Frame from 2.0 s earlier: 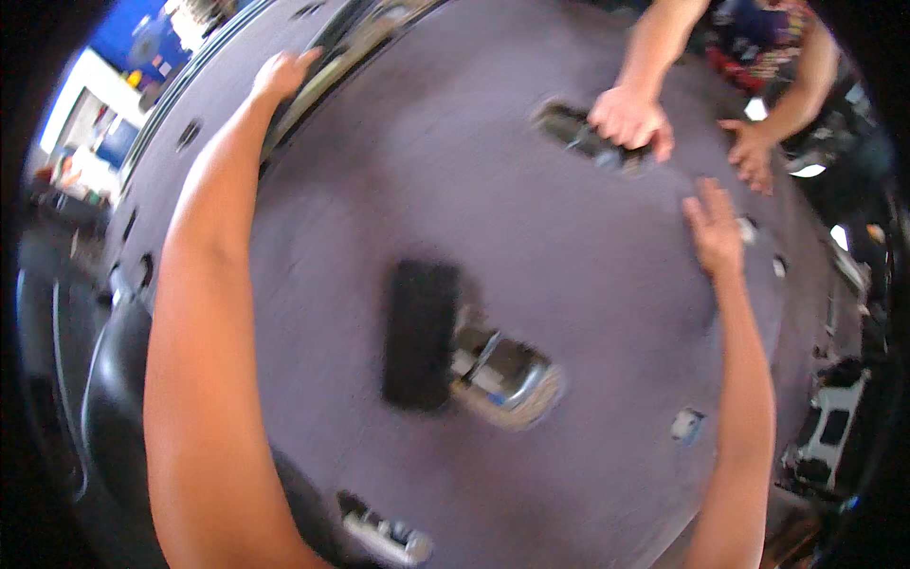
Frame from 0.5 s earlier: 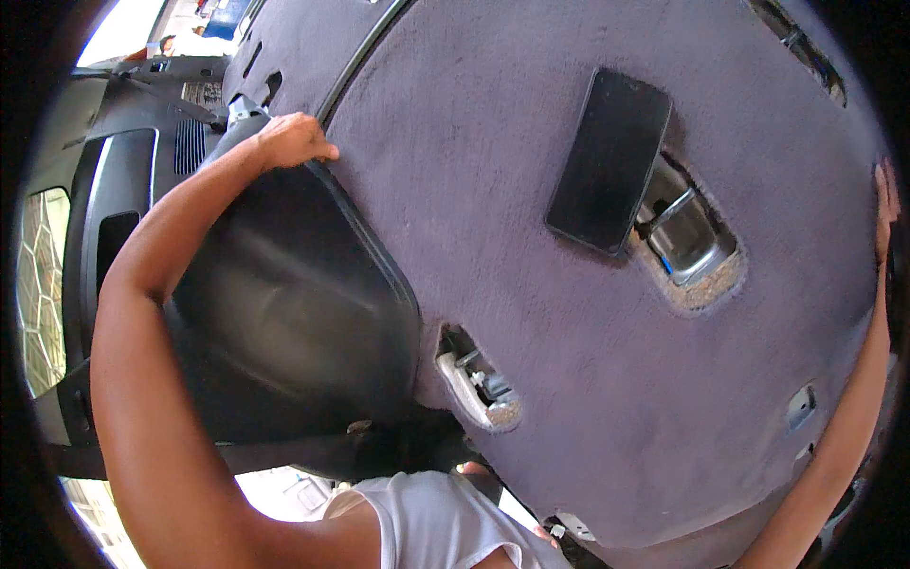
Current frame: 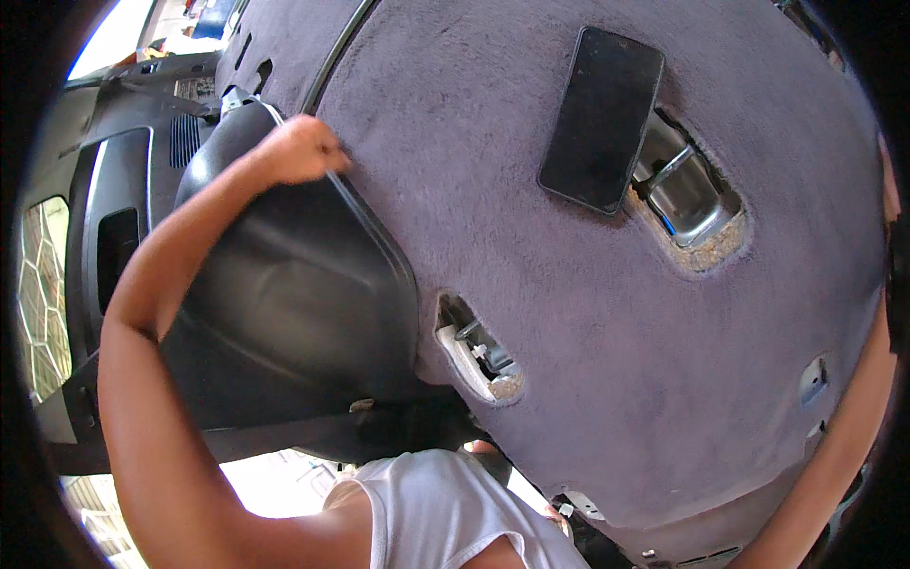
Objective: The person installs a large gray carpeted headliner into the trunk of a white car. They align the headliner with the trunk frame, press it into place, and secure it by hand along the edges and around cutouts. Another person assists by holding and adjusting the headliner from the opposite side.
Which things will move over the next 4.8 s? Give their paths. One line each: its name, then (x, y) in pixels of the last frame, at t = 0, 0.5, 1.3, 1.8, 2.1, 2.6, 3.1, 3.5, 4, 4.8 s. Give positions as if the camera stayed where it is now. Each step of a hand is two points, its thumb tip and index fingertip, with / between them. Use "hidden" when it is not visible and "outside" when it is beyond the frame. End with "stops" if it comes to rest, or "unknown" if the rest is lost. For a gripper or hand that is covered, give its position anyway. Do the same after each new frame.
large gray carpet panel: (682, 156) (675, 169) (690, 213) (676, 228) (674, 236) (646, 221) (682, 258) (682, 238) (657, 248) (687, 240)
left hand: (357, 176)/(332, 170) (403, 237)/(383, 198) (412, 230)/(393, 186) (416, 230)/(393, 183) (417, 230)/(392, 184) (418, 233)/(396, 185) (414, 226)/(390, 181) (427, 350)/(454, 305) (448, 359)/(460, 305) (444, 348)/(461, 284)

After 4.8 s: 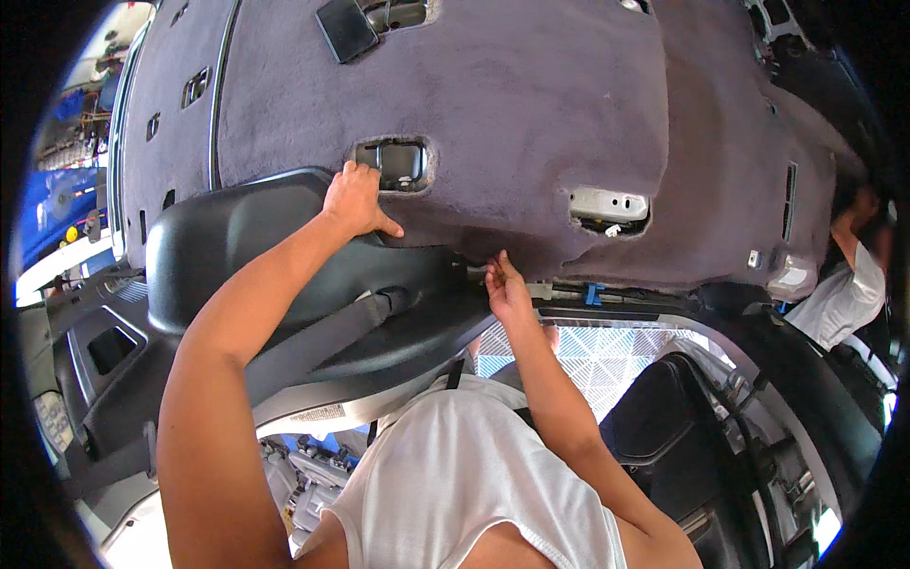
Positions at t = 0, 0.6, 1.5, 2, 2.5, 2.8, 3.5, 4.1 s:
large gray carpet panel: (441, 36) (449, 32) outside outside outside outside outside (403, 3)
gray carpet panel with black edge strip: (171, 71) (171, 71) (171, 71) (171, 71) (171, 71) (171, 71) (183, 85) (179, 88)
left hand: (397, 234)/(369, 183) (395, 231)/(367, 177) (408, 235)/(388, 190) (272, 81)/(246, 78) (258, 75)/(247, 79) (249, 78)/(215, 91) (225, 92)/(219, 100) (215, 91)/(209, 104)
right hand: (504, 253)/(497, 259) (488, 242)/(488, 249) (462, 221)/(465, 218) (479, 142)/(482, 113) (491, 145)/(493, 115) (492, 142)/(492, 115) (240, 107)/(235, 87) (232, 112)/(231, 91)

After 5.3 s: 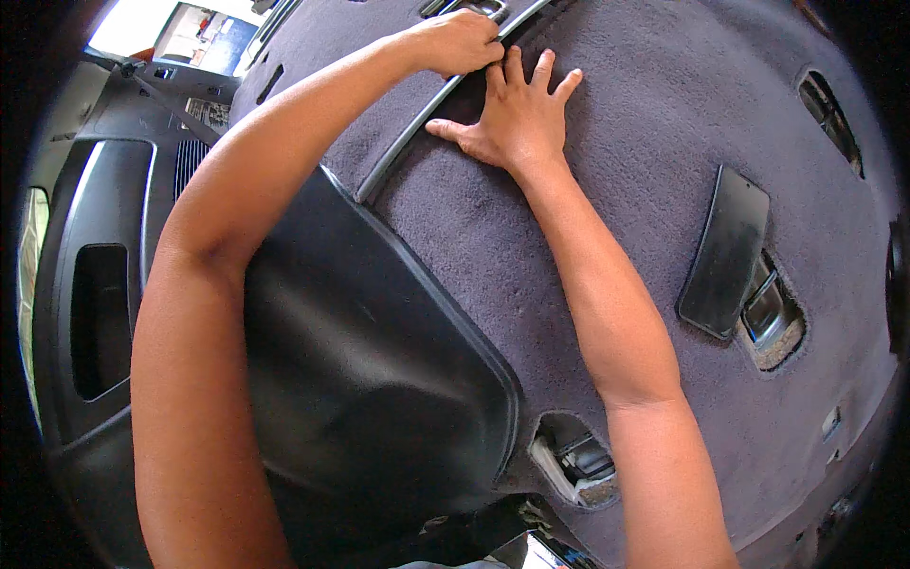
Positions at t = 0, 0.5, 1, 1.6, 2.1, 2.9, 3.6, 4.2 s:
large gray carpet panel: (761, 242) (761, 245) (777, 242) (771, 228) (798, 252) (800, 250) (802, 246) (792, 247)
gray carpet panel with black edge strip: (377, 21) (374, 28) outside outside stops
left hand: (491, 48)/(473, 48) (498, 48)/(480, 46) (476, 67)/(498, 56) (528, 117)/(487, 79) (607, 289)/(557, 230) (608, 296)/(563, 238) (609, 298)/(566, 240) (605, 269)/(557, 208)
right hand: (439, 126)/(496, 54) (434, 106)/(497, 46) (469, 147)/(508, 109) (647, 474)/(697, 455) (652, 472)/(698, 452) stops

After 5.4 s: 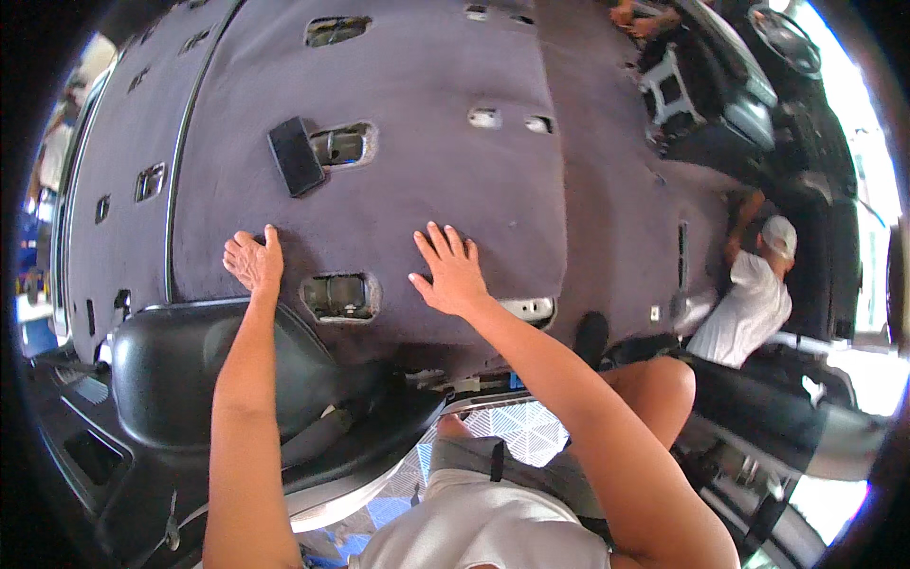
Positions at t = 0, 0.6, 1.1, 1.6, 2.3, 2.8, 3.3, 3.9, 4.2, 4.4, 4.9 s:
gray carpet panel with black edge strip: (135, 121) (135, 121) (135, 121) (135, 121) (135, 121) (135, 121) (135, 121) (80, 202) (84, 199) (78, 207) (77, 211)
left hand: (274, 231)/(241, 231) (276, 263)/(242, 246) (301, 267)/(266, 252) (313, 263)/(280, 251) (236, 247)/(199, 267) (248, 241)/(210, 262) (251, 236)/(215, 258) (244, 235)/(215, 256) (218, 237)/(194, 264) (195, 255)/(182, 289) (194, 258)/(180, 295)
right hand: (415, 272)/(419, 234) (407, 23)/(408, 13) (410, 80)/(417, 53) (415, 76)/(425, 54) (394, 57)/(410, 43) (256, 120)/(247, 101) (220, 150)/(205, 150) (163, 309)/(153, 304) (167, 309)/(157, 304) (157, 310)/(155, 303) (152, 299)/(149, 300)

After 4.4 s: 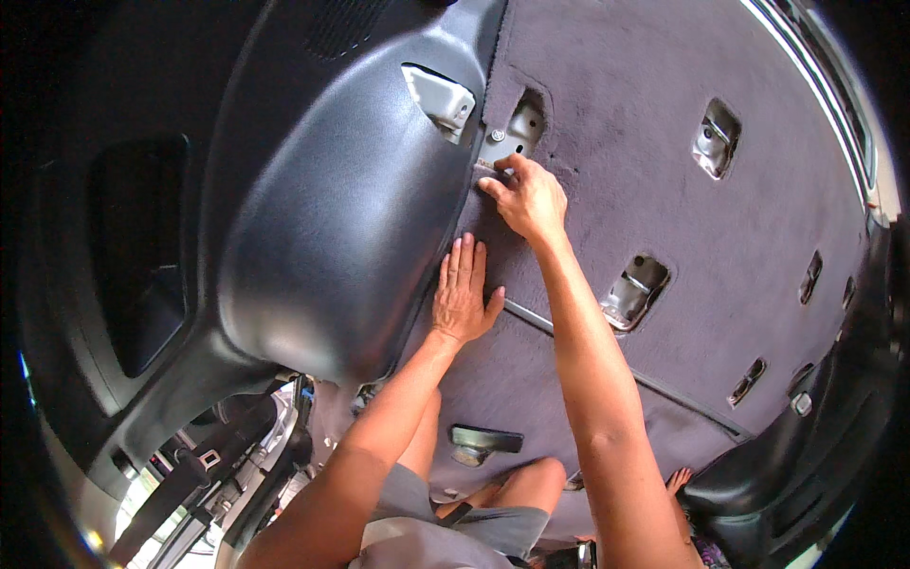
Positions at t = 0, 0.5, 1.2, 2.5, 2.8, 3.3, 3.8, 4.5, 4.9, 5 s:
gray carpet panel with black edge strip: (739, 253) (738, 249) (711, 229) (738, 244) (743, 238) (735, 247) (741, 231) (743, 219) (757, 236) (754, 237)
left hand: (501, 293)/(479, 246) (499, 289)/(472, 239) (509, 297)/(482, 248) (525, 242)/(498, 192) (524, 242)/(496, 192) (546, 191)/(526, 131) (549, 144)/(521, 89) (561, 125)/(522, 89) (586, 92)/(531, 41) (584, 95)/(531, 45)
right hand: (478, 184)/(500, 166) (500, 183)/(510, 160) (528, 194)/(536, 181) (499, 108)/(510, 127) (506, 100)/(528, 110) (517, 69)/(514, 46) (530, 64)/(507, 37) (539, 60)/(520, 40) (520, 14)/(531, 16) outside

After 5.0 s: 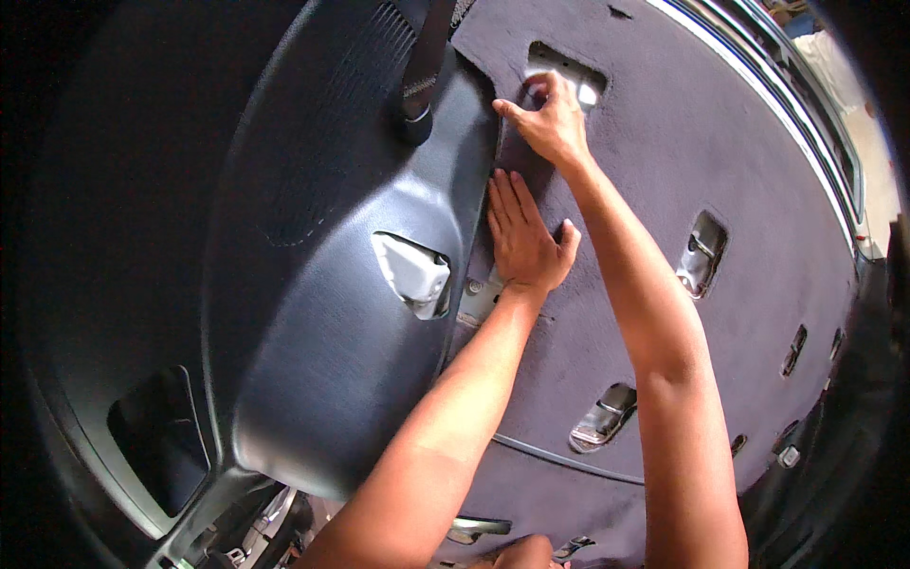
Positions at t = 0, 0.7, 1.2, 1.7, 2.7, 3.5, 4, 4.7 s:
left hand: (564, 222)/(510, 173) (565, 224)/(510, 175) (566, 224)/(511, 176) (569, 227)/(514, 176) (565, 197)/(521, 136) (565, 210)/(525, 149) stops
right hand: (494, 105)/(523, 93) (508, 78)/(537, 88) (503, 89)/(531, 85) (511, 98)/(539, 83) (509, 109)/(528, 83) (504, 92)/(514, 88) (491, 69)/(514, 80) (479, 62)/(506, 75)

